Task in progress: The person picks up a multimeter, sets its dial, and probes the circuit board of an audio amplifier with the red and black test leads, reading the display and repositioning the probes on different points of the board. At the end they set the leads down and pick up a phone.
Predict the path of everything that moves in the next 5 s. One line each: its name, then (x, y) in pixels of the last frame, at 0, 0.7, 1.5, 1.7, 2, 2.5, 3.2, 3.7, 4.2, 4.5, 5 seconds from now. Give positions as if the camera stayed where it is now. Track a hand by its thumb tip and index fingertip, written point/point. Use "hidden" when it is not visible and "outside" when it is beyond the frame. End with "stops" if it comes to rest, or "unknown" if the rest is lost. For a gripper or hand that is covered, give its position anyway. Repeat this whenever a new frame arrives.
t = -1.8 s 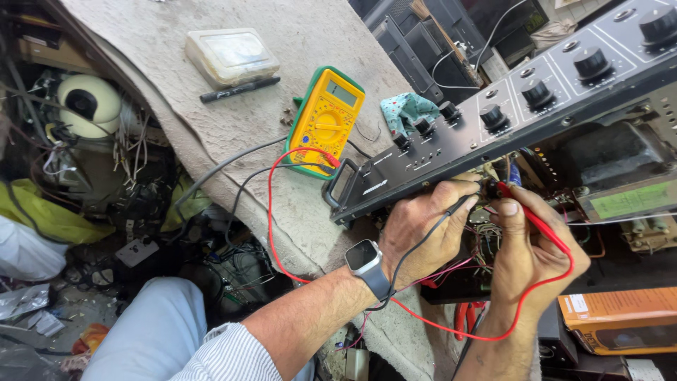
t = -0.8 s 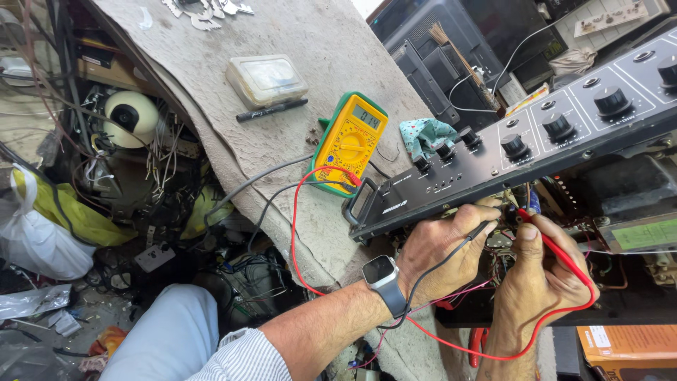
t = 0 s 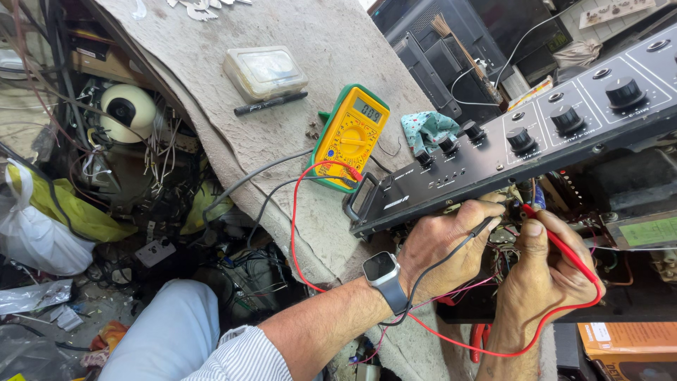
red multimeter test probe with lead: (556, 239) (556, 242) (578, 253) (568, 252) (561, 252) stops
black multimeter test probe with lead: (481, 225) (480, 226) (478, 225) (476, 226) (478, 228) (478, 225) (481, 228) (481, 235) (475, 242) stops
left hand: (492, 228)/(495, 208) (491, 226)/(494, 208) (492, 225)/(493, 206) (493, 226)/(494, 209) (494, 230)/(496, 210) (494, 228)/(495, 209) (502, 224)/(499, 212) (511, 228)/(501, 213) (496, 228)/(509, 217) stops
right hand: (533, 219)/(541, 217) (532, 221)/(539, 218) (555, 233)/(557, 229) (543, 231)/(546, 229) (537, 229)/(541, 228) (537, 230)/(540, 229) (543, 231)/(542, 230) stops

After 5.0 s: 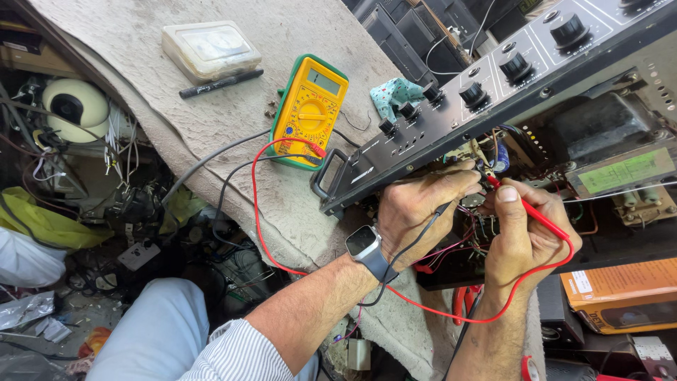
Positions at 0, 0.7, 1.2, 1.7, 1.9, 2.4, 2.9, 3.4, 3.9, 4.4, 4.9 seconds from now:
black multimeter test probe with lead: (443, 206) (445, 206) (443, 195) (445, 200) (444, 189) (447, 178) stops
left hand: (462, 186)/(472, 172) (463, 187)/(472, 174) (471, 186)/(465, 166) (472, 183)/(468, 166) (471, 178)/(467, 166) (472, 175)/(471, 160) stops
right hand: (512, 189)/(508, 189) (511, 190)/(507, 193) (499, 179)/(506, 178) (499, 174)/(507, 170) (499, 175)/(507, 170) (498, 177)/(510, 169) (500, 177)/(506, 172) stops

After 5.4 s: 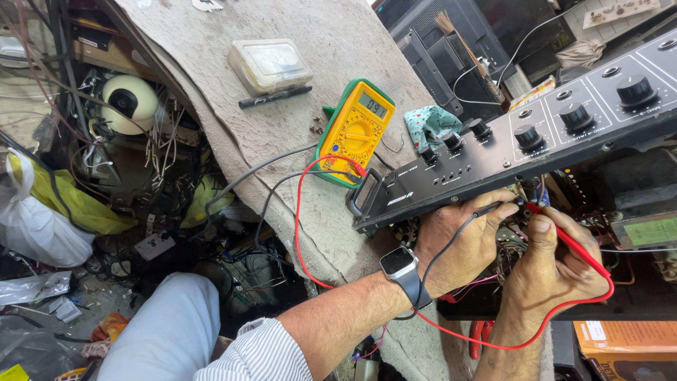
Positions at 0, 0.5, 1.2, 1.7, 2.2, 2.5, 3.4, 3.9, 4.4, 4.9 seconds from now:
red multimeter test probe with lead: (568, 240) (568, 240) (560, 244) (555, 245) (554, 245) (554, 243) (556, 245) (557, 245) (557, 245) (565, 261)
black multimeter test probe with lead: (488, 208) (486, 208) (481, 209) (484, 210) (484, 211) (485, 208) (486, 209) (484, 210) (484, 208) (480, 243)
left hand: (510, 210)/(509, 195) (509, 209)/(510, 196) (508, 210)/(507, 198) (509, 211)/(509, 199) (507, 215)/(508, 200) (503, 214)/(509, 206) (507, 212)/(510, 201) (507, 212)/(508, 197) (507, 209)/(506, 198) (509, 243)/(505, 219)
right hand: (538, 219)/(545, 215) (540, 214)/(544, 214) (533, 219)/(546, 213) (527, 220)/(543, 214) (525, 217)/(539, 213) (524, 219)/(541, 215) (525, 219)/(540, 220) (528, 220)/(542, 219) (528, 218)/(539, 218) (543, 234)/(543, 234)

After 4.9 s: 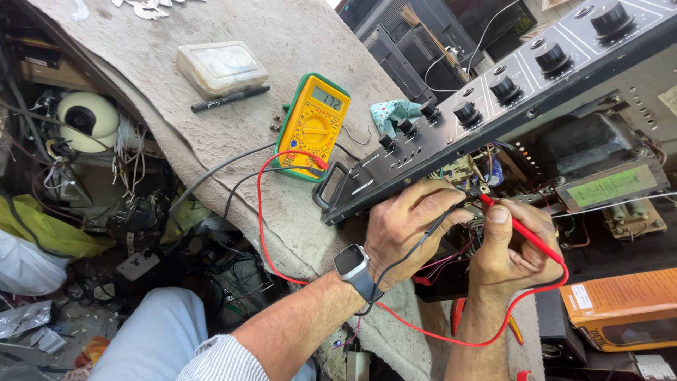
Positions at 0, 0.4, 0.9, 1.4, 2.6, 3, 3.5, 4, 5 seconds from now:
black multimeter test probe with lead: (440, 220) (437, 211) (441, 206) (439, 213) (438, 211) (437, 208) (431, 210) stops
left hand: (467, 217)/(460, 195) (458, 211)/(461, 197) (455, 209)/(466, 199) (464, 207)/(462, 188) (459, 207)/(461, 193) stops
right hand: (500, 205)/(502, 206) (501, 205)/(501, 208) (500, 202)/(500, 204) (505, 202)/(504, 205) (518, 214)/(511, 218) (515, 210)/(508, 219) (497, 213)/(496, 217) (509, 208)/(501, 210) (515, 205)/(500, 211)

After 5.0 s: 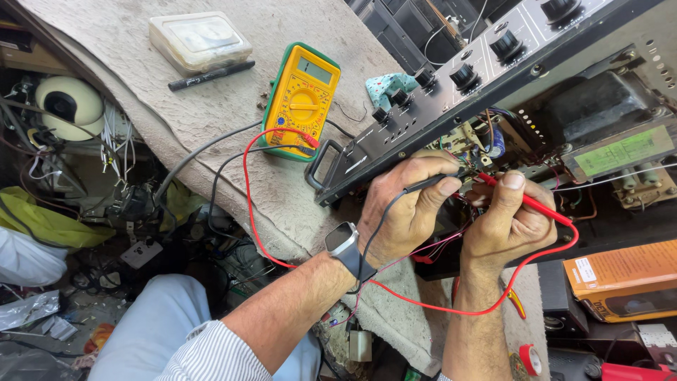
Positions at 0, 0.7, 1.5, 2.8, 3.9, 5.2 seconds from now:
red multimeter test probe with lead: (530, 201) (521, 202) (527, 197) (532, 197) (548, 218) (532, 182)
black multimeter test probe with lead: (425, 183) (436, 181) (440, 200) (436, 204) (435, 204) (441, 176)
left hand: (457, 183)/(453, 165) (453, 185)/(457, 170) (453, 186)/(463, 173) (449, 187)/(463, 173) (464, 197)/(459, 177) (462, 168)/(457, 152)
right hand: (517, 176)/(501, 183) (504, 175)/(499, 180) (510, 169)/(496, 184) (517, 169)/(501, 186) (533, 186)/(520, 193) (510, 159)/(511, 156)

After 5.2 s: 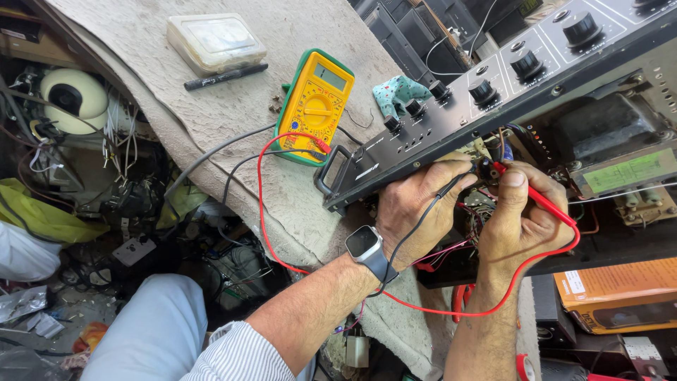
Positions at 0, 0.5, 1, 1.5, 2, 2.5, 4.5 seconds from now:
red multimeter test probe with lead: (537, 196) (526, 200) (525, 200) (523, 196) (525, 198) (521, 196) (419, 270)
left hand: (471, 179)/(467, 163) (470, 179)/(469, 162) (462, 181)/(469, 167) (463, 182)/(464, 162) (465, 183)/(468, 165) (461, 177)/(466, 163) (415, 314)/(423, 310)
right hand: (517, 173)/(517, 170) (499, 172)/(506, 172) (498, 175)/(507, 168) (501, 172)/(508, 167) (500, 177)/(508, 169) (496, 174)/(503, 165) outside

